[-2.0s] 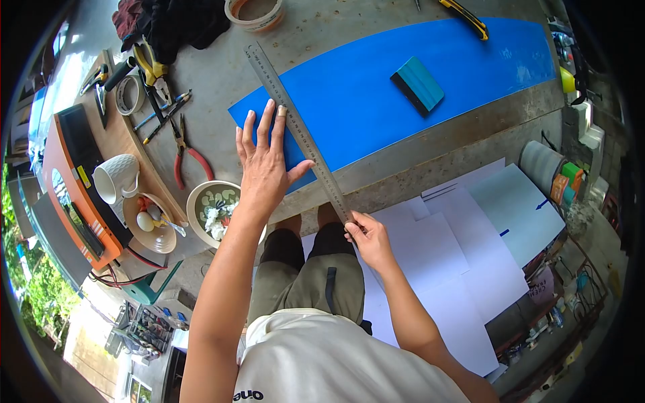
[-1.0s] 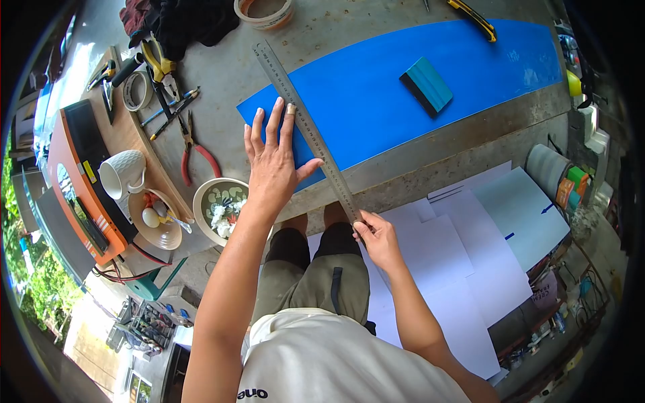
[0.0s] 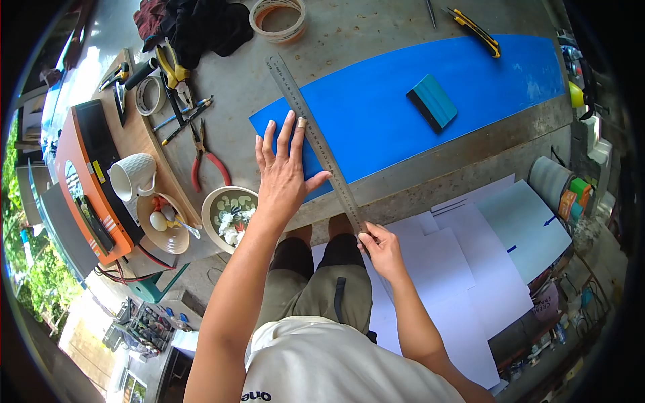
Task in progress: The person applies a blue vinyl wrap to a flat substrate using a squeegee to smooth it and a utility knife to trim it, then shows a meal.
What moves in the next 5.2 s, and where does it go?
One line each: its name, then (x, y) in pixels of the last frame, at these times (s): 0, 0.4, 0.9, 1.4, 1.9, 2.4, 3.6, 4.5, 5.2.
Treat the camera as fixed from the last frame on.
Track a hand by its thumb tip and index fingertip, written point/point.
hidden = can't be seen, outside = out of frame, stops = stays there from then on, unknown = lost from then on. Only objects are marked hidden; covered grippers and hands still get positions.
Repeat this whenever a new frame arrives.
yellow and black utility knife: (478, 32) (478, 32) (478, 32) (475, 29) (328, 130) (318, 135) (345, 192) (354, 206) (385, 236)
right hand: (361, 234)/(357, 225) (374, 225)/(374, 210) (482, 57)/(491, 37) (472, 46)/(484, 39) (338, 168)/(336, 124) (335, 173)/(328, 130) (358, 227)/(352, 185) (367, 240)/(360, 201) (376, 244)/(383, 230)

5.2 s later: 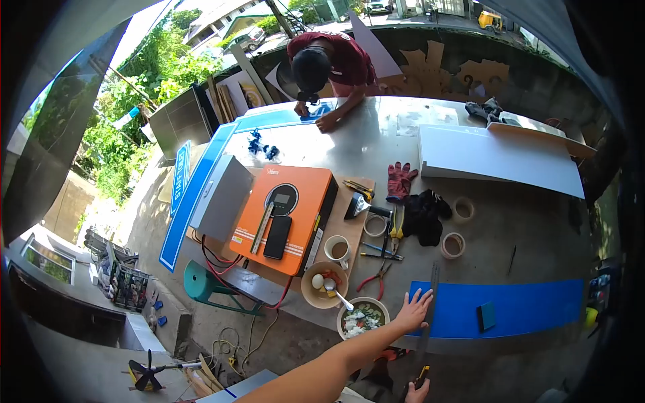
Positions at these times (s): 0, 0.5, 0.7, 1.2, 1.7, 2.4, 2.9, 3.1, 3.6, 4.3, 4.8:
long steel ruler: (426, 324) (463, 332) (489, 336) (532, 254) (524, 244) (508, 234) stops
yellow and black utility knife: (420, 379) (471, 367) (497, 349) (543, 255) (526, 236) (519, 235) (524, 222) stops
teal squeegee with black felt edge: (487, 316) (487, 316) (487, 316) (487, 316) (487, 316) (487, 316) (485, 311) (483, 312) (497, 254) stops
wide blue vinyl-covered panel: (499, 309) (499, 309) (499, 309) (499, 309) (499, 309) (499, 309) (499, 309) (499, 309) (499, 309) (495, 306) (451, 342)
left hand: (424, 325)/(431, 294) (300, 251)/(290, 232) (315, 260)/(315, 241) (410, 359)/(401, 351) (400, 371)/(392, 365) (401, 377)/(393, 372) (398, 380)/(390, 375) (393, 379)/(385, 374) (400, 367)/(387, 363) (421, 327)/(408, 327) outside/(352, 402)
right hand: (410, 383)/(419, 377) (461, 380)/(468, 374) (494, 355)/(499, 345) (551, 261)/(549, 253) (532, 241)/(530, 234) (524, 242)/(525, 229) (482, 322)/(493, 302) (479, 321)/(491, 302) (506, 270)/(514, 264) (488, 352)/(485, 355) (529, 320)/(515, 316)

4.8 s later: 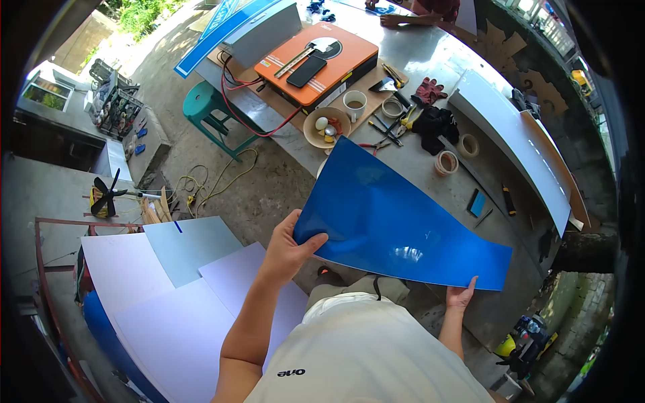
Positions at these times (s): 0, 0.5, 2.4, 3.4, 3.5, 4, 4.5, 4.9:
wide blue vinyl-covered panel: (413, 237) (331, 195) hidden hidden hidden hidden hidden hidden
left hand: (327, 236)/(322, 217) (230, 313)/(224, 299) unknown
right hand: (477, 275)/(467, 265) (382, 109)/(390, 115) (74, 374)/(69, 366) outside outside outside outside outside

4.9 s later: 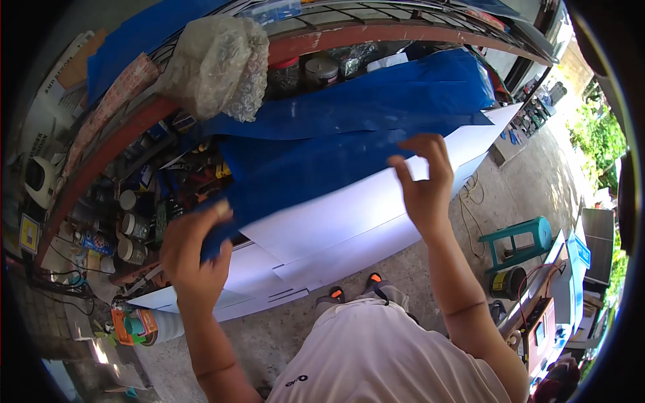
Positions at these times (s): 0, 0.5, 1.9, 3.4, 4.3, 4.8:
narrow glossy blue vinyl sheet: (348, 161) (392, 218) outside outside stops
left hand: (221, 233)/(221, 205) (243, 354)/(252, 343) (505, 344)/(506, 351) (445, 328)/(445, 331) (486, 317)/(485, 319) (493, 318)/(490, 318)
right hand: (388, 159)/(402, 146) (456, 150)/(449, 149) outside outside (458, 383)/(455, 384) (469, 383)/(466, 384)

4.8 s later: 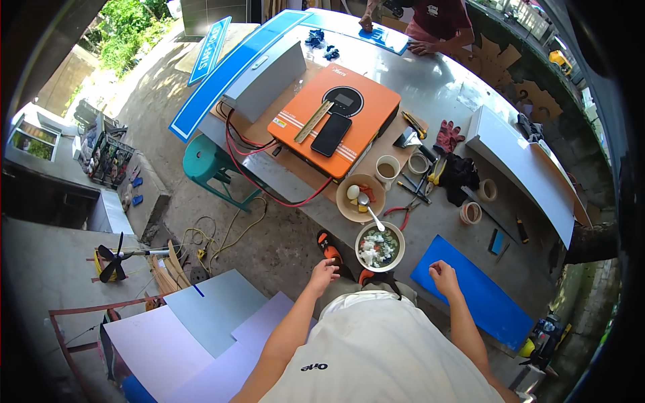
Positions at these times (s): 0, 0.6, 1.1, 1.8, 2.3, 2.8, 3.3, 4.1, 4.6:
metal spoon: (372, 214) (372, 214) (372, 214) (372, 214) (372, 214) (371, 212) (379, 194) (382, 194) (377, 214)
left hand: (332, 266)/(332, 259) (345, 253)/(346, 247) (348, 252)/(347, 246) (377, 210)/(386, 204) (331, 218)/(331, 217) (336, 228)/(334, 225) (345, 207)/(343, 202) (337, 208)/(338, 197) (336, 200)/(341, 191)
right hand: (429, 271)/(431, 270) (428, 267)/(429, 265) (430, 270)/(431, 268) (417, 247)/(417, 245) (381, 226)/(386, 221) (374, 222)/(379, 213) (394, 204)/(391, 199) (396, 200)/(388, 194) (395, 206)/(385, 208)

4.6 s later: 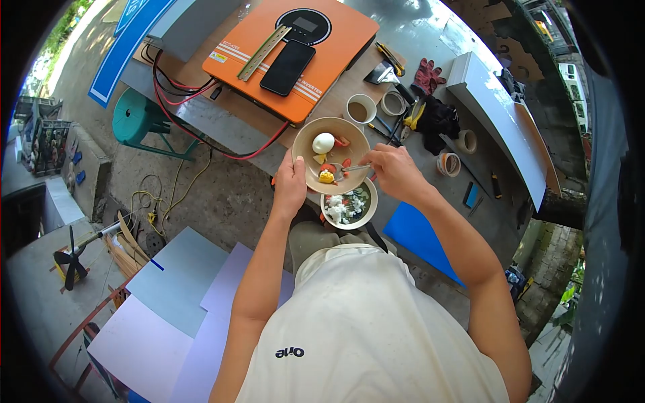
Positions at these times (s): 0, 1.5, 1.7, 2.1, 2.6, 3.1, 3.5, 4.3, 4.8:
metal spoon: (351, 169) (479, 229) (387, 177) (357, 165) (364, 203) (359, 213) (403, 212) (487, 273) (567, 345)
tan bowl with egg and tomato: (332, 156) (359, 198) (345, 179) (321, 151) (324, 147) stops
green patterned bowl of rice: (349, 203) (349, 203) (349, 203) (349, 203) (349, 203) (349, 202) (372, 209) (458, 318) (475, 313)
left hand: (298, 157)/(304, 143) (318, 211)/(323, 188) (316, 189)/(320, 173) (301, 161)/(304, 152) (314, 203)/(309, 200) (321, 206)/(318, 201) (334, 208)/(333, 192) (396, 329)/(395, 273) (401, 341)/(376, 274)
right hand: (378, 165)/(364, 166) (469, 192)/(495, 184) (399, 187)/(410, 183) (380, 176)/(377, 172) (382, 211)/(373, 206) (368, 213)/(362, 212) (401, 214)/(406, 210) (543, 392)/(561, 380) (539, 358)/(557, 329)

